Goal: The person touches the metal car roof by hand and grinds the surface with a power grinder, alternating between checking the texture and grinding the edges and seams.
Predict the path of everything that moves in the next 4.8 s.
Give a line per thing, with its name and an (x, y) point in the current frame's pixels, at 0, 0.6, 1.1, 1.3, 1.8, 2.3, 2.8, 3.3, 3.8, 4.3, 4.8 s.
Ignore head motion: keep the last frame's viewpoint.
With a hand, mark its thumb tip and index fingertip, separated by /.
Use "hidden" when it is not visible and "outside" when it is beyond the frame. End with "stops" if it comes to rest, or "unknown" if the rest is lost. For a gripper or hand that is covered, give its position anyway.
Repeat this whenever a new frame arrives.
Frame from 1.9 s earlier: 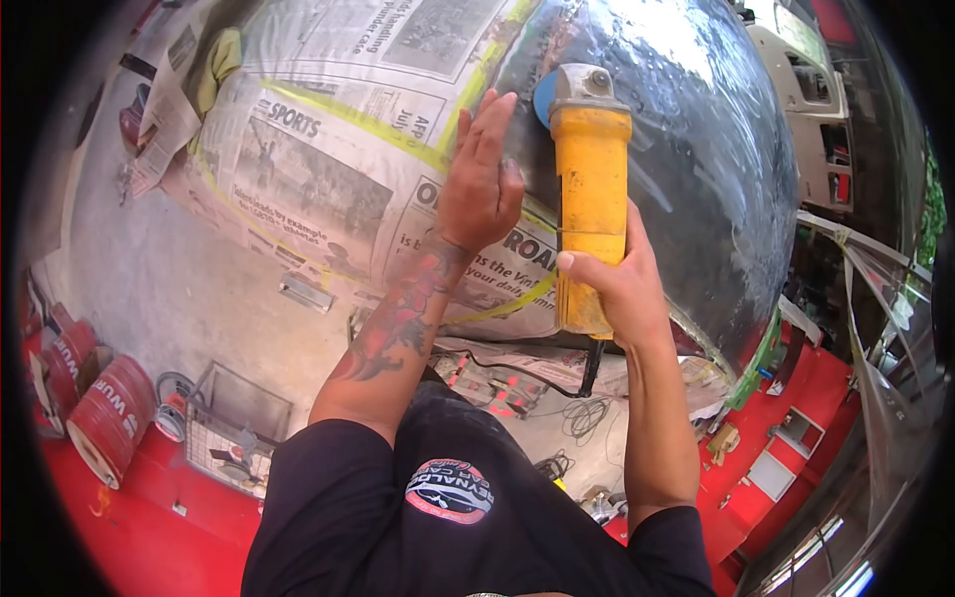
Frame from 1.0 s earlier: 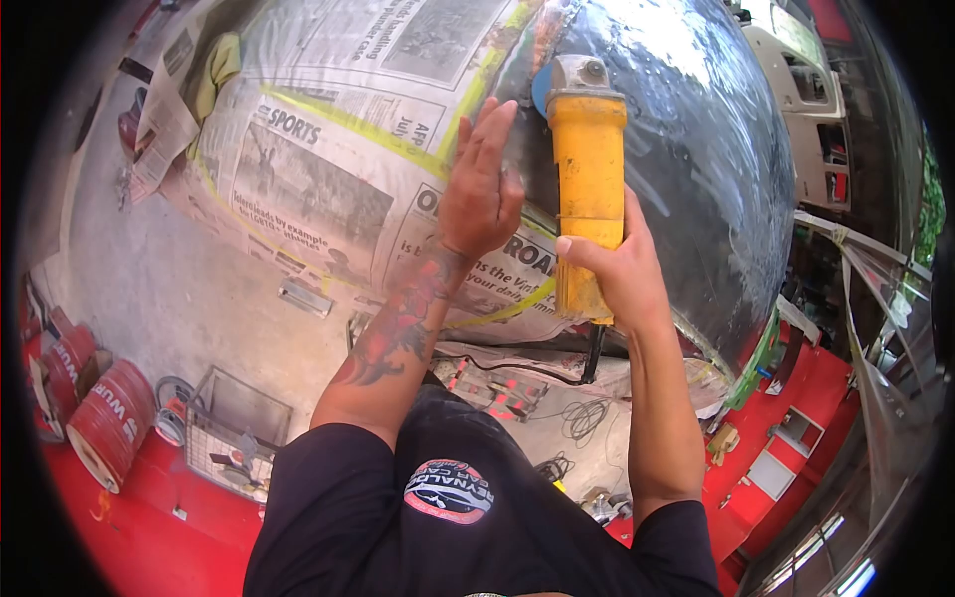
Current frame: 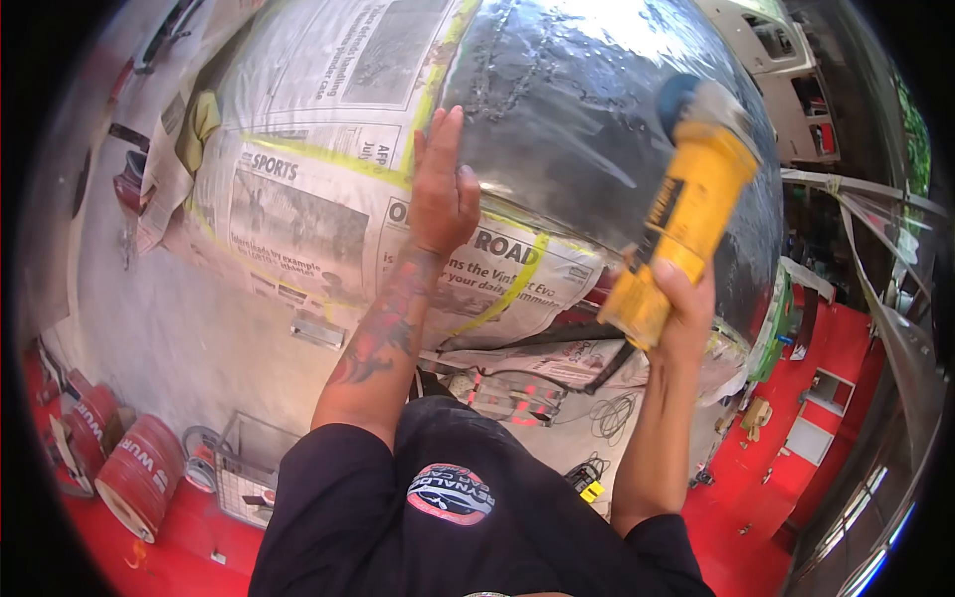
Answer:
yellow angle grinder with blue disc: (692, 209) (752, 510) (708, 569) (718, 552) (757, 276) (649, 130) (631, 105) (626, 105) stops
left hand: (459, 171)/(459, 116) (510, 175)/(502, 125) (560, 121)/(543, 73) (615, 176)/(614, 139) (713, 322)/(733, 299) (698, 179)/(696, 170) (683, 138)/(686, 139) (677, 136)/(680, 133) (680, 146)/(680, 137) (679, 149)/(678, 137) (675, 141)/(675, 132)
right hand: (657, 266)/(669, 226) (732, 524)/(732, 495) (695, 575)/(691, 554) (701, 558)/(700, 537) (730, 325)/(740, 293) (685, 204)/(663, 145) (678, 165)/(645, 117) stops

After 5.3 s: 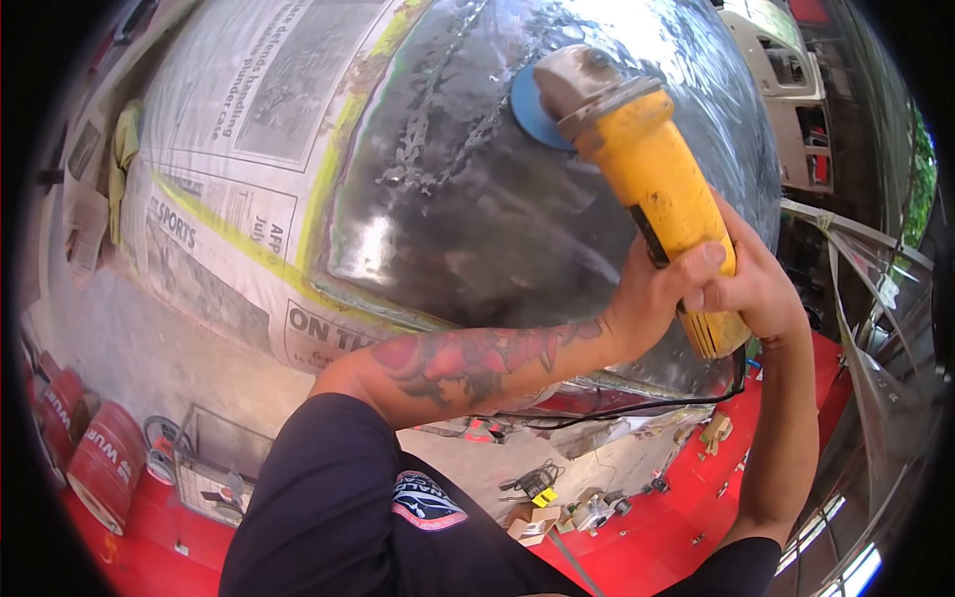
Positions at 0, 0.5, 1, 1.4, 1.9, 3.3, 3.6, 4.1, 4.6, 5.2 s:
yellow angle grinder with blue disc: (649, 176) (648, 170) (644, 175) (647, 160) (644, 144) (605, 211) (603, 211) (589, 228) (596, 225) (629, 198)
left hand: (709, 254)/(711, 232) (706, 247)/(709, 227) (706, 251)/(711, 229) (705, 231)/(709, 215) (707, 214)/(708, 194) (706, 301)/(692, 250) (706, 306)/(689, 245) (704, 315)/(691, 248) (709, 309)/(703, 259) (715, 287)/(711, 255)
right hand: (694, 298)/(666, 188) (697, 300)/(663, 185) (698, 302)/(663, 185) (695, 275)/(665, 173) (693, 259)/(663, 158) (685, 335)/(646, 206) (684, 333)/(640, 205) (686, 332)/(626, 203) (689, 331)/(635, 207) (696, 319)/(658, 200)

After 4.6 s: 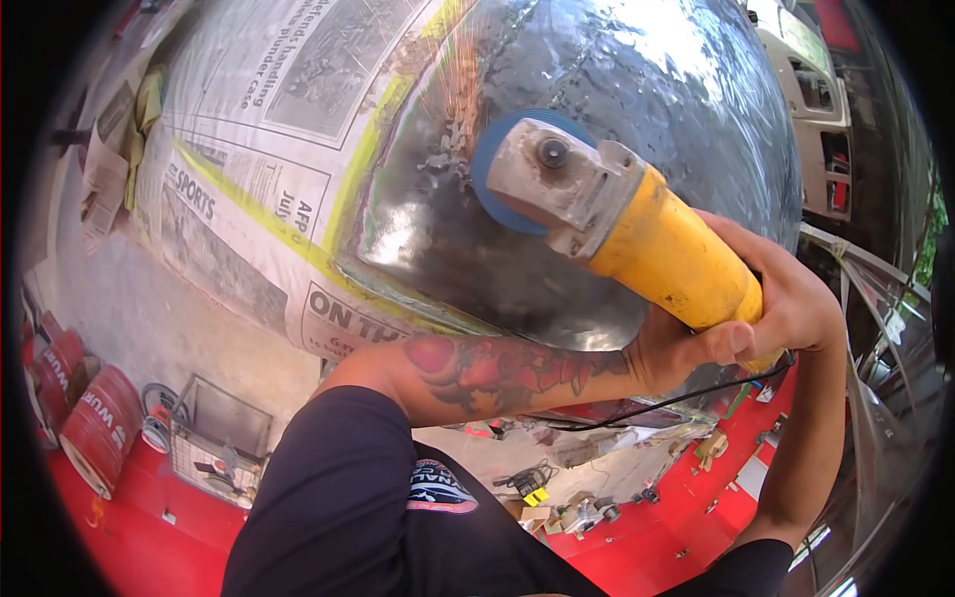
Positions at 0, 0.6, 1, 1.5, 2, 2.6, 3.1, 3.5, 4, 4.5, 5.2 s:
yellow angle grinder with blue disc: (639, 236) (672, 212) (694, 185) (669, 201) (650, 223) (660, 216) (656, 213) (685, 191) (712, 173) (685, 162) (686, 164)
left hand: (739, 332)/(734, 280) (746, 311)/(743, 277) (756, 273)/(754, 259) (746, 292)/(737, 263) (737, 310)/(729, 271) (744, 320)/(734, 272) (738, 316)/(726, 260) (748, 289)/(736, 253) (708, 227)/(718, 218) (690, 221)/(704, 219) (695, 223)/(703, 214)
right hand: (722, 352)/(676, 223) (725, 340)/(698, 218) (731, 313)/(711, 198) (722, 330)/(696, 208) (718, 349)/(687, 221) (718, 346)/(695, 220) (716, 343)/(690, 218) (723, 323)/(709, 209) (723, 273)/(719, 184) (706, 269)/(703, 168) (710, 270)/(703, 167)

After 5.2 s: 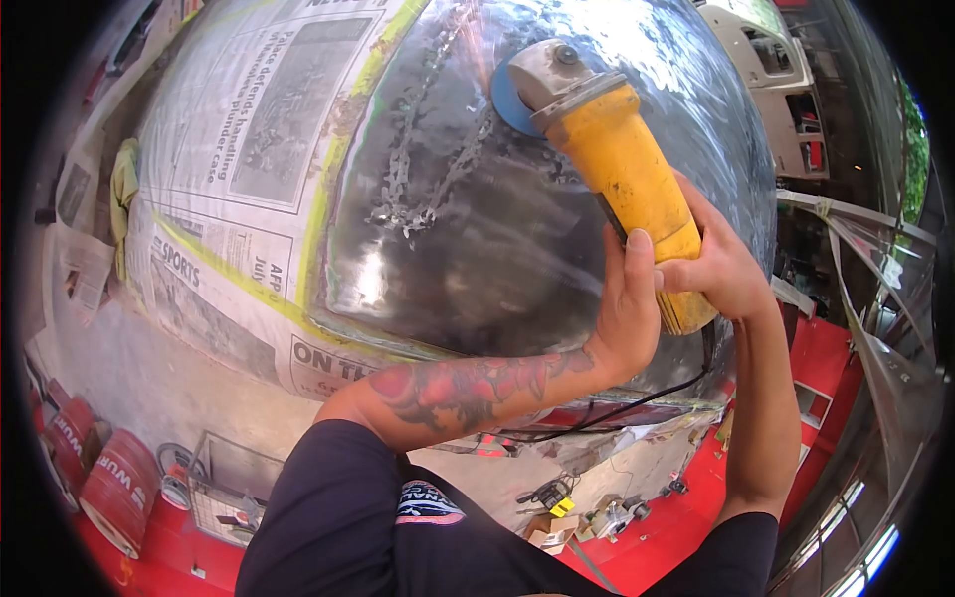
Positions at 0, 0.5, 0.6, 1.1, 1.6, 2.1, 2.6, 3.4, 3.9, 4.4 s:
yellow angle grinder with blue disc: (616, 166) (626, 158) (621, 166) (626, 143) (629, 104) (623, 133) (614, 161) (642, 122) (573, 80) (577, 87)
left hand: (631, 224)/(647, 211) (631, 218)/(657, 209) (633, 225)/(654, 210) (622, 201)/(650, 190) (632, 178)/(650, 162) (641, 221)/(645, 190) (652, 253)/(646, 219) (661, 197)/(662, 169) (602, 151)/(615, 135) (612, 165)/(621, 141)
right hand: (653, 268)/(638, 165) (658, 266)/(641, 165) (658, 270)/(641, 168) (655, 242)/(638, 150) (649, 183)/(636, 117) (654, 222)/(640, 138) (660, 258)/(639, 159) (661, 198)/(652, 130) (614, 151)/(589, 82) (621, 173)/(592, 88)

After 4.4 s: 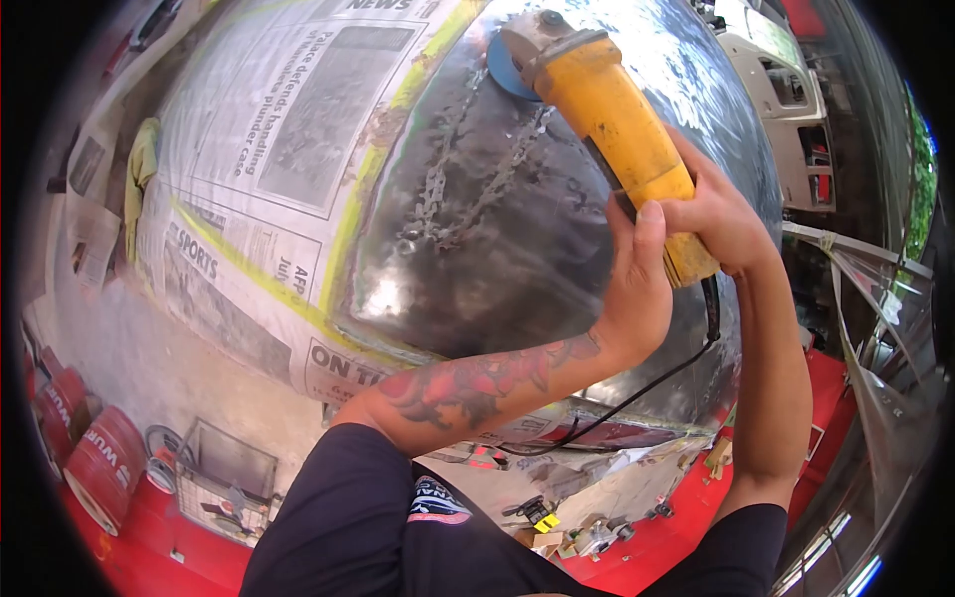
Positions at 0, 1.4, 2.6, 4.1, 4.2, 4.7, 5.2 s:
yellow angle grinder with blue disc: (613, 127) (572, 196) (800, 366) outside outside outside outside
left hand: (640, 206)/(646, 180) (668, 299)/(634, 238) (736, 410)/(741, 346) outside outside outside outside
right hand: (648, 215)/(625, 127) (650, 299)/(610, 177) (756, 416)/(757, 364) outside outside outside outside

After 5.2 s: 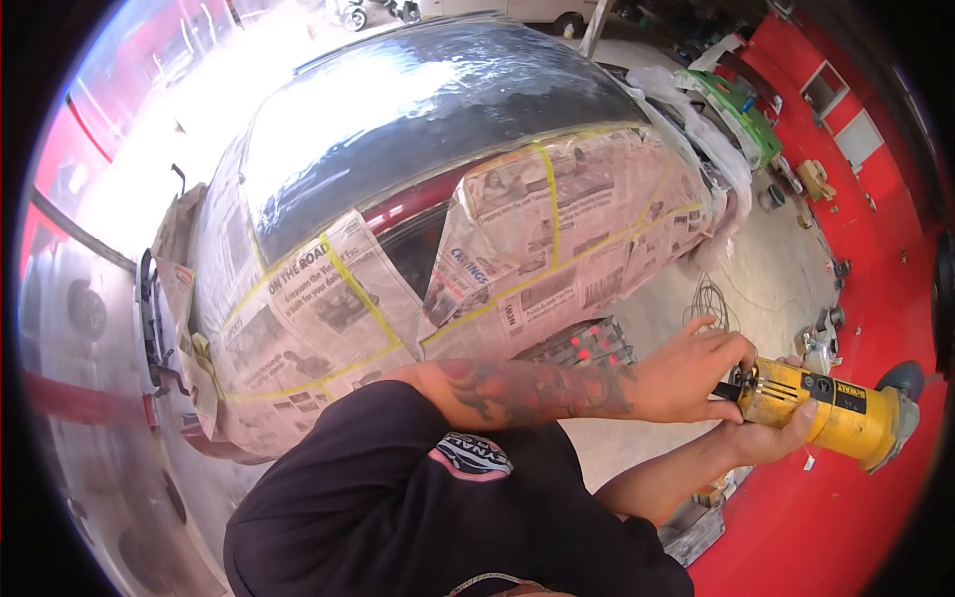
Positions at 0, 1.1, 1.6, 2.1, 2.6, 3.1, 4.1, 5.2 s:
yellow angle grinder with blue disc: (833, 413) (840, 487) (847, 502) (851, 368) (831, 272) (648, 137) (568, 133) (560, 130)
left hand: (726, 421)/(747, 366) (579, 332)/(593, 294) (484, 196)/(470, 163) unknown
right hand: (813, 406)/(818, 375) (825, 477)/(834, 450) (839, 494)/(849, 475) (876, 361)/(881, 361) (833, 266)/(841, 263) (629, 167)/(646, 156) (595, 139)/(580, 125) (588, 137)/(572, 119)

